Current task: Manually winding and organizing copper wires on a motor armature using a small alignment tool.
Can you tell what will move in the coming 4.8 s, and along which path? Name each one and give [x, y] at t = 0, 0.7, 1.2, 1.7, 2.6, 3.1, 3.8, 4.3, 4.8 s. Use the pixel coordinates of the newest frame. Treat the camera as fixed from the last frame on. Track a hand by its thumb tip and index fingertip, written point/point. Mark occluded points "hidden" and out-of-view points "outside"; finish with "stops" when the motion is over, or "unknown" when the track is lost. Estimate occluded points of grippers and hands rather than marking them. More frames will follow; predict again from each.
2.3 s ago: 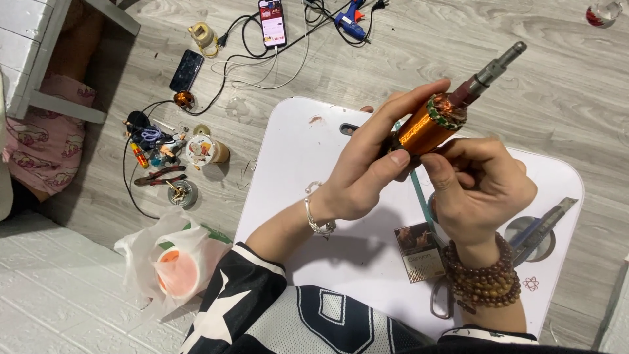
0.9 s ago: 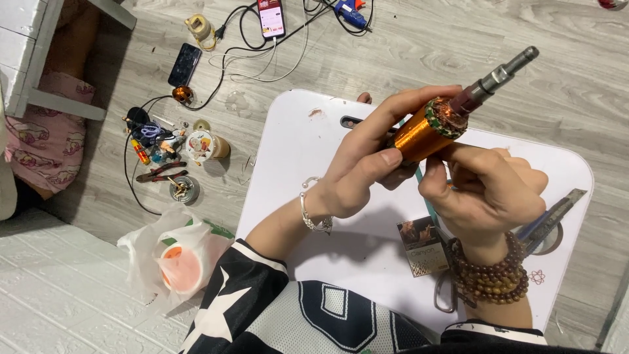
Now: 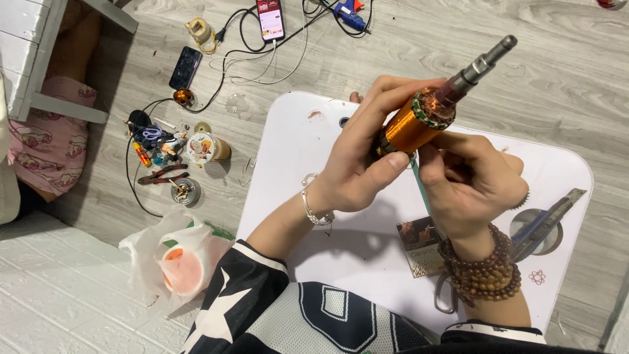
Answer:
copper-wound motor armature: [425, 115] [424, 112] [442, 111] [426, 109] [429, 112] [424, 111] [436, 109] stops
left hand: [409, 159]/[431, 89] [408, 157]/[429, 80] [410, 142]/[432, 77] [394, 141]/[431, 82] [405, 153]/[427, 83] [400, 148]/[420, 89] [406, 145]/[431, 88] [410, 145]/[437, 81] [413, 155]/[435, 80]
right hand: [425, 149]/[434, 138] [424, 148]/[436, 147] [430, 141]/[441, 124] [415, 144]/[427, 144] [417, 148]/[431, 152] [415, 149]/[429, 151] [422, 145]/[435, 139] [428, 146]/[443, 148] [436, 149]/[448, 148]

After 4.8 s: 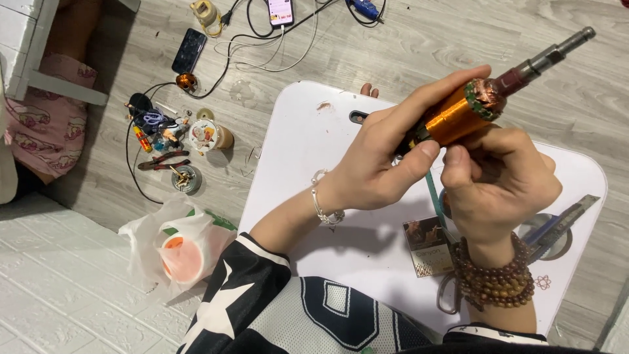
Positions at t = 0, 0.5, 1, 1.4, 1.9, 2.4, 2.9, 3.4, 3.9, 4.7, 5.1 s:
copper-wound motor armature: [470, 108] [472, 110] [463, 108] [459, 113] [468, 104] [457, 107] [458, 116] [455, 119] [458, 119] [449, 120] [446, 120]
left hand: [436, 154]/[469, 75] [440, 154]/[467, 79] [444, 155]/[468, 74] [430, 163]/[465, 80] [436, 137]/[460, 63] [427, 148]/[457, 71] [428, 154]/[461, 82] [423, 157]/[461, 80] [427, 170]/[465, 82] [421, 158]/[451, 83] [422, 157]/[451, 82]
right hand: [457, 149]/[471, 148] [456, 153]/[470, 150] [457, 148]/[469, 149] [451, 152]/[466, 149] [461, 131]/[475, 109] [447, 137]/[466, 140] [445, 151]/[459, 150] [449, 151]/[464, 148] [452, 151]/[468, 152] [446, 152]/[461, 154] [444, 156]/[462, 149]

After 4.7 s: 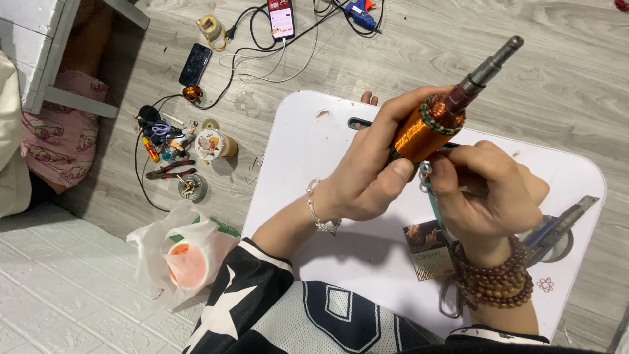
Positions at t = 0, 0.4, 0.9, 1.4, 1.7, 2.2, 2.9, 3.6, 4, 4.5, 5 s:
copper-wound motor armature: [434, 124] [431, 124] [433, 123] [437, 124] [443, 116] [451, 118] [441, 125] [441, 127] [438, 127] [435, 129] [455, 119]
left hand: [409, 160]/[436, 89] [409, 160]/[435, 88] [412, 160]/[436, 90] [414, 161]/[447, 94] [414, 150]/[448, 85] [412, 144]/[452, 85] [410, 154]/[448, 92] [409, 159]/[446, 95] [414, 163]/[442, 93] [411, 161]/[439, 90] [419, 150]/[452, 87]
right hand: [436, 155]/[451, 157] [435, 159]/[452, 151] [439, 159]/[453, 150] [438, 155]/[451, 144] [441, 145]/[452, 134] [440, 155]/[457, 142] [435, 158]/[455, 151] [435, 166]/[454, 155] [434, 164]/[450, 157] [428, 164]/[447, 155] [437, 155]/[457, 153]

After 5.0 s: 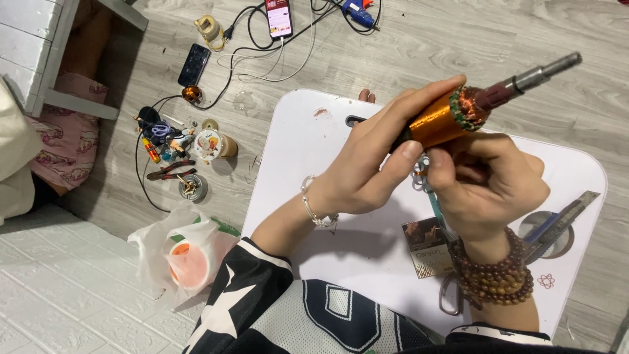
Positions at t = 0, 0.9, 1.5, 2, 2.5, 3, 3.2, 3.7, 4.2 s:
copper-wound motor armature: [454, 115] [442, 120] [438, 127] [440, 125] [436, 128] [434, 131] [435, 132] [435, 128] [451, 119]
left hand: [418, 147]/[452, 82] [413, 160]/[444, 87] [410, 159]/[446, 93] [413, 157]/[444, 93] [407, 163]/[441, 95] [409, 167]/[440, 99] [407, 171]/[440, 100] [412, 162]/[444, 93] [432, 143]/[447, 93]
right hand: [438, 151]/[458, 150] [432, 157]/[452, 156] [429, 166]/[446, 167] [432, 162]/[448, 162] [431, 170]/[445, 163] [429, 172]/[444, 167] [431, 173]/[444, 166] [428, 169]/[445, 164] [437, 157]/[449, 135]

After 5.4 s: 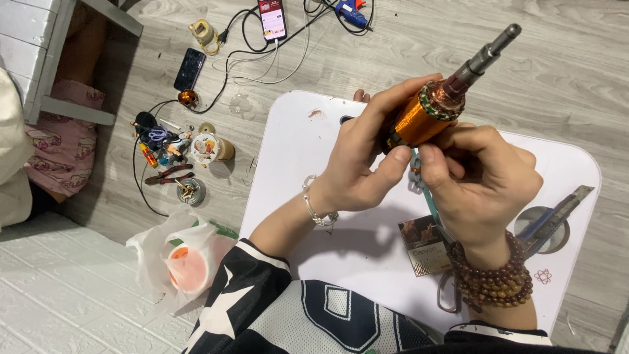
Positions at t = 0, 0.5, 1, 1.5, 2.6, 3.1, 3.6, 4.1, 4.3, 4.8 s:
left hand: [409, 153]/[424, 82] [408, 153]/[427, 85] [418, 143]/[425, 85] [393, 139]/[421, 96] [398, 143]/[420, 85] [401, 154]/[419, 87] [401, 159]/[419, 92] [409, 158]/[426, 95] [411, 151]/[432, 86] [404, 154]/[421, 88]
right hand: [426, 147]/[440, 148] [424, 147]/[435, 142] [426, 150]/[439, 148] [430, 142]/[440, 132] [422, 138]/[437, 143] [423, 147]/[435, 145] [426, 156]/[442, 150] [425, 153]/[438, 132] [428, 149]/[441, 140] [422, 155]/[438, 153]

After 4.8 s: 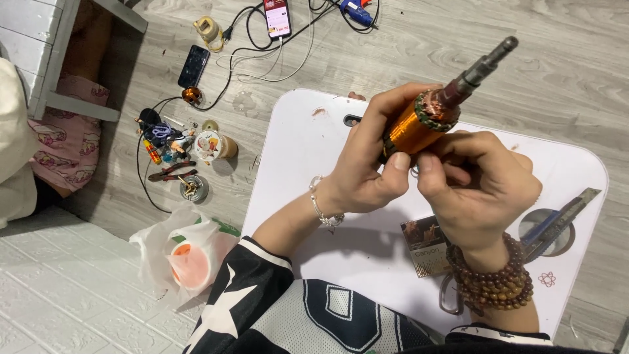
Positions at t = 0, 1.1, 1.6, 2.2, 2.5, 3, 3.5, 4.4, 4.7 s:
copper-wound motor armature: [427, 119] [427, 117] [427, 122] [446, 99] [440, 97] [448, 107] [439, 104] [447, 107] [441, 113]
left hand: [407, 155]/[425, 89] [408, 157]/[425, 87] [400, 156]/[426, 95] [407, 125]/[435, 76] [420, 137]/[431, 74] [407, 136]/[440, 87] [423, 134]/[435, 77] [415, 152]/[439, 82] [412, 154]/[437, 88]
right hand: [425, 156]/[440, 155] [424, 157]/[444, 153] [429, 163]/[443, 157] [443, 132]/[465, 116] [434, 133]/[467, 120] [439, 148]/[456, 148] [433, 142]/[450, 138] [439, 144]/[454, 151] [435, 150]/[453, 157]

